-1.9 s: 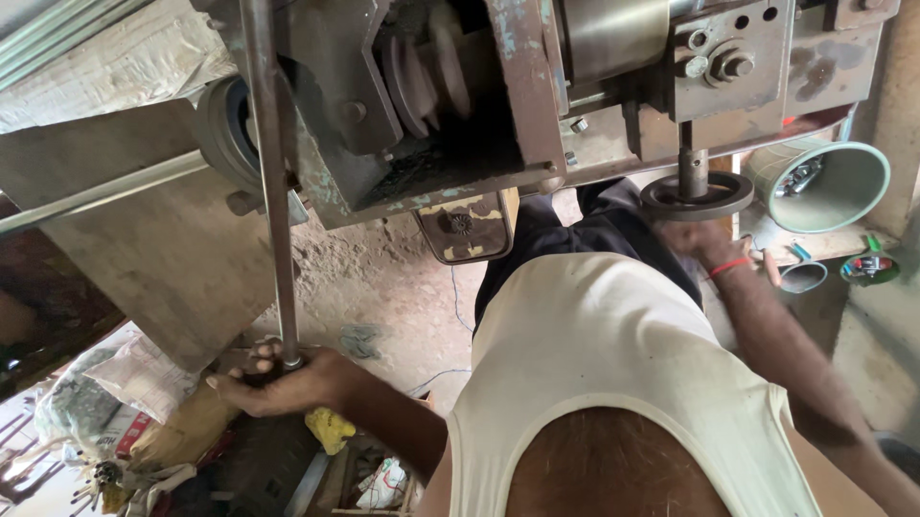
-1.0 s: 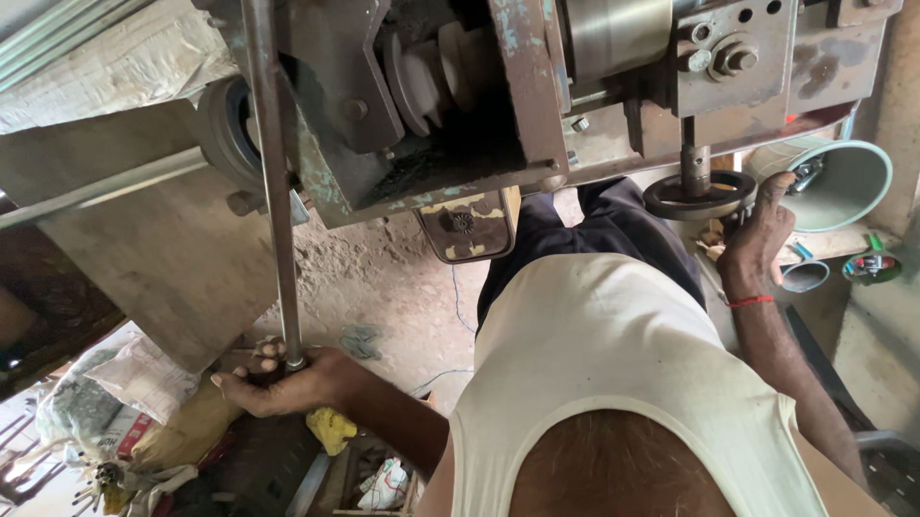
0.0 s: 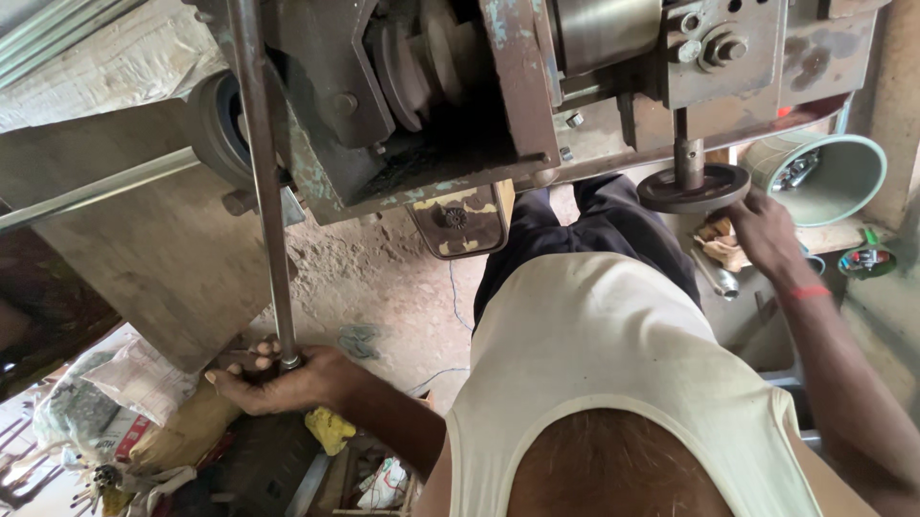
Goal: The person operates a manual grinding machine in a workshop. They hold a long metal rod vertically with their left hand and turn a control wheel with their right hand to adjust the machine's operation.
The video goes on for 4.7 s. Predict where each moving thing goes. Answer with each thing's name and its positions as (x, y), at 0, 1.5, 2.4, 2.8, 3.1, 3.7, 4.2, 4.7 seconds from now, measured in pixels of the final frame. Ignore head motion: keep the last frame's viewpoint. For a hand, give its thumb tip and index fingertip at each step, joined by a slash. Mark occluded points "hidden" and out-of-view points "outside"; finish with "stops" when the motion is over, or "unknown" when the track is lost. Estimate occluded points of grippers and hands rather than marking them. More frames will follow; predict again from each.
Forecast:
left hand: (269, 343)/(224, 372) (215, 385)/(231, 371) (219, 386)/(232, 369) (255, 377)/(241, 369) (225, 390)/(228, 373) (212, 385)/(236, 376) (215, 385)/(237, 376) (220, 387)/(233, 374)
right hand: (719, 207)/(706, 214) (794, 168)/(738, 182) (686, 196)/(687, 201) (680, 213)/(672, 202) (666, 220)/(658, 214) (741, 185)/(704, 205) (785, 170)/(728, 195) (651, 209)/(661, 207)

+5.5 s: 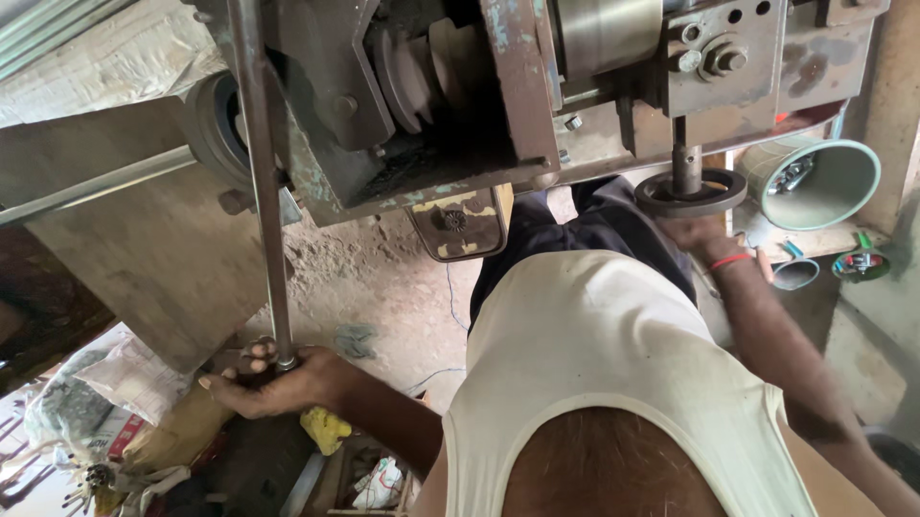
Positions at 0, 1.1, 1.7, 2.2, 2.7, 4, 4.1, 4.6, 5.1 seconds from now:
left hand: (257, 350)/(217, 375) (212, 387)/(227, 371) (221, 386)/(220, 366) (225, 386)/(239, 369) (211, 380)/(230, 371) (216, 385)/(225, 368) (216, 384)/(222, 369) (249, 370)/(220, 370) (256, 353)/(211, 370)
right hand: (662, 214)/(650, 202) (789, 171)/(731, 181) (655, 192)/(661, 194) (673, 214)/(662, 204) (706, 212)/(690, 209) (690, 196)/(680, 221) (650, 205)/(650, 212) (658, 219)/(654, 211) (701, 217)/(691, 212)

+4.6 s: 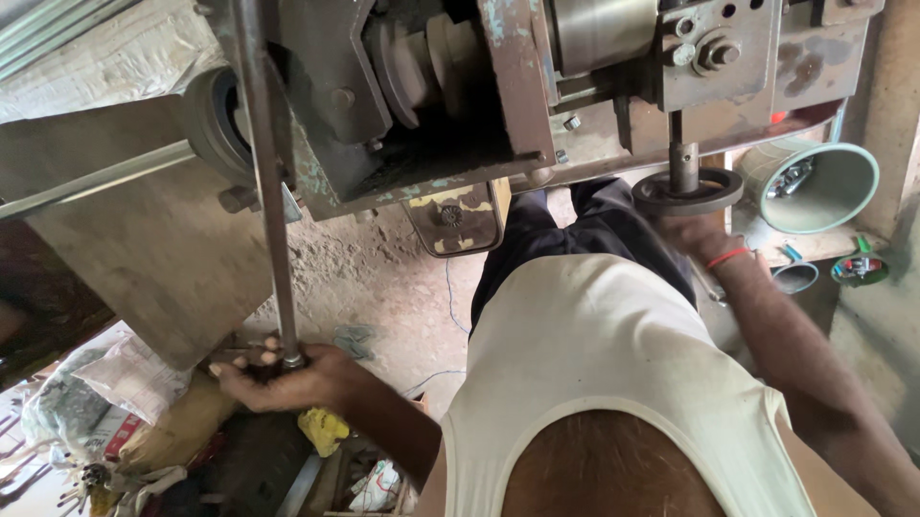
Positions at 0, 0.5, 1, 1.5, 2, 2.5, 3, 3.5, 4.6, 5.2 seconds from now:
black metal handwheel: (687, 191) (693, 190) (695, 190) (699, 187) (693, 185) (689, 189) (696, 187) (701, 187) (738, 242) (731, 217)
long metal lever rod: (269, 178) (266, 176) (269, 171) (266, 170) (262, 173) (271, 180) (265, 176) (270, 170) (347, 166) (322, 189)
left hand: (250, 368)/(221, 368) (257, 350)/(212, 367) (270, 344)/(222, 368) (220, 376)/(242, 369) (222, 377)/(236, 364) (240, 388)/(254, 370) (219, 380)/(238, 372) (221, 376)/(246, 369) (228, 303)/(252, 303) (212, 333)/(241, 334)
right hand: (659, 217)/(655, 210) (702, 215)/(692, 211) (771, 174)/(723, 190) (791, 157)/(747, 205) (676, 200)/(673, 196) (683, 203)/(679, 193) (704, 199)/(696, 192) (797, 168)/(739, 194) (756, 269)/(744, 279) (694, 243)/(692, 238)

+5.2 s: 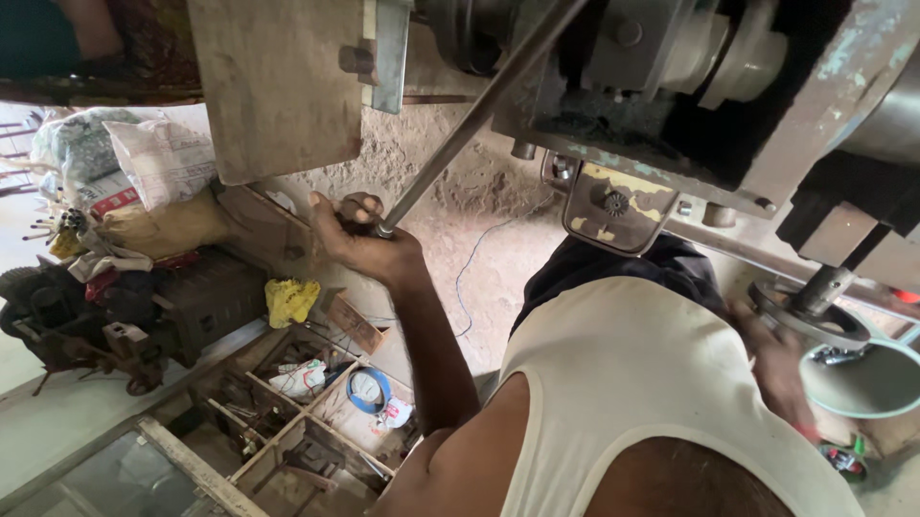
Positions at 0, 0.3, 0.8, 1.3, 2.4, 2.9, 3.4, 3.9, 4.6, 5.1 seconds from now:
black metal handwheel: (808, 314) (831, 313) (837, 278) (840, 275) (738, 233) (763, 242) (789, 267) (797, 284) stops
long metal lever rod: (479, 113) (494, 113) (469, 117) (471, 126) (342, 149) (362, 139) (398, 108) (428, 90) (442, 92) (429, 86)
left hand: (316, 202)/(340, 217) (328, 203)/(352, 213) (316, 225)/(346, 234) (323, 239)/(350, 248) (290, 313)/(256, 328) (309, 303)/(274, 322) (283, 290)/(305, 276) (339, 249)/(306, 246) (364, 250)/(324, 263) (345, 248)/(310, 251)
right hand: (759, 324)/(756, 319) (807, 314)/(806, 306) outside/(891, 294) (909, 282)/(874, 292) (716, 262)/(722, 237) (761, 255)/(739, 267) (905, 282)/(827, 303) (783, 286)/(757, 305) (772, 292)/(768, 282) (787, 290)/(783, 282)

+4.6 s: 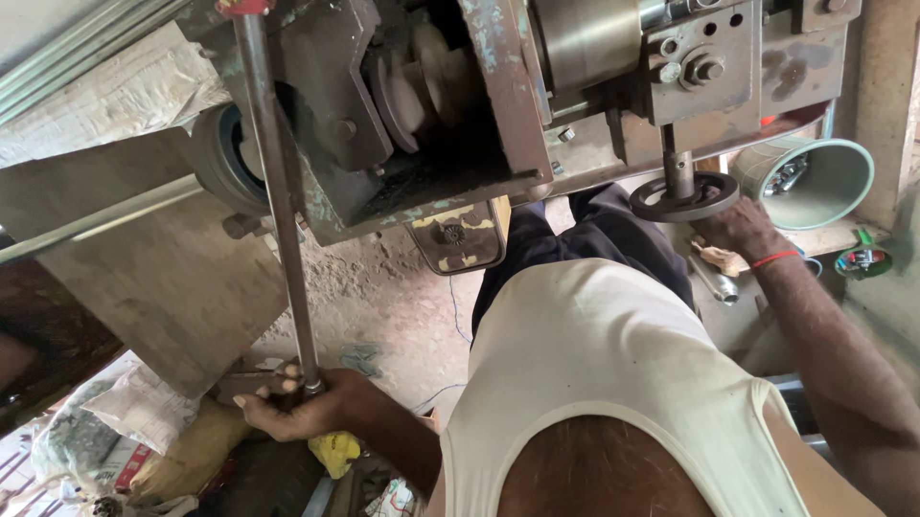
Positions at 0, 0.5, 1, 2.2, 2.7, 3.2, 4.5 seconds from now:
long metal lever rod: (282, 203) (270, 202) (260, 188) (279, 223) (281, 208) stops
left hand: (278, 368)/(242, 401) (261, 375)/(228, 395) (240, 371)/(203, 381) (279, 382)/(242, 413) (263, 374)/(226, 399) (258, 392)/(233, 390) (275, 372)/(237, 400)
right hand: (680, 213)/(674, 205) (682, 209)/(678, 203) (750, 181)/(694, 197) (673, 236)/(664, 243) (650, 232)/(642, 236) (709, 195)/(682, 208) (696, 224)/(687, 224)

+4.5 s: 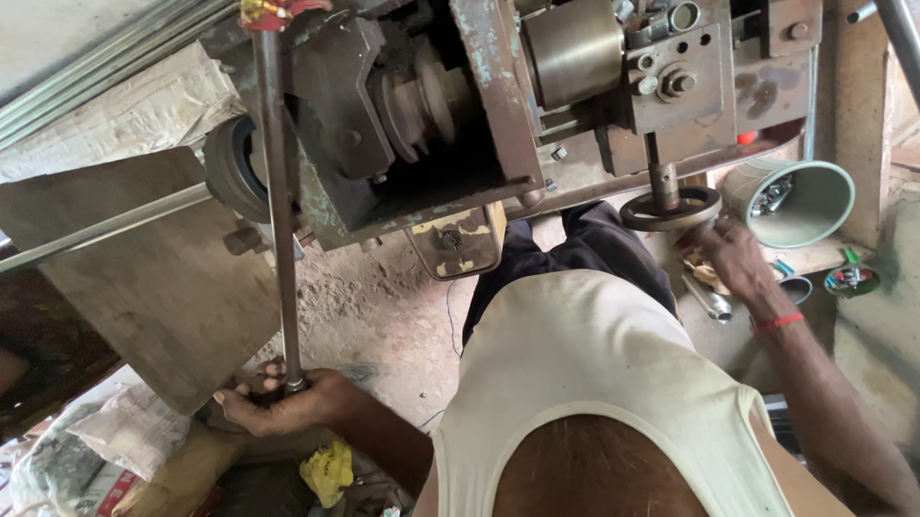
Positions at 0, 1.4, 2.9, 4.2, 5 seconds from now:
left hand: (267, 369)/(228, 396) (247, 389)/(226, 384) (263, 381)/(228, 391) (229, 415)/(224, 389) (257, 384)/(227, 388)
right hand: (684, 233)/(676, 234) (754, 182)/(705, 224) (643, 229)/(642, 224) (758, 178)/(717, 218) (645, 240)/(635, 239)

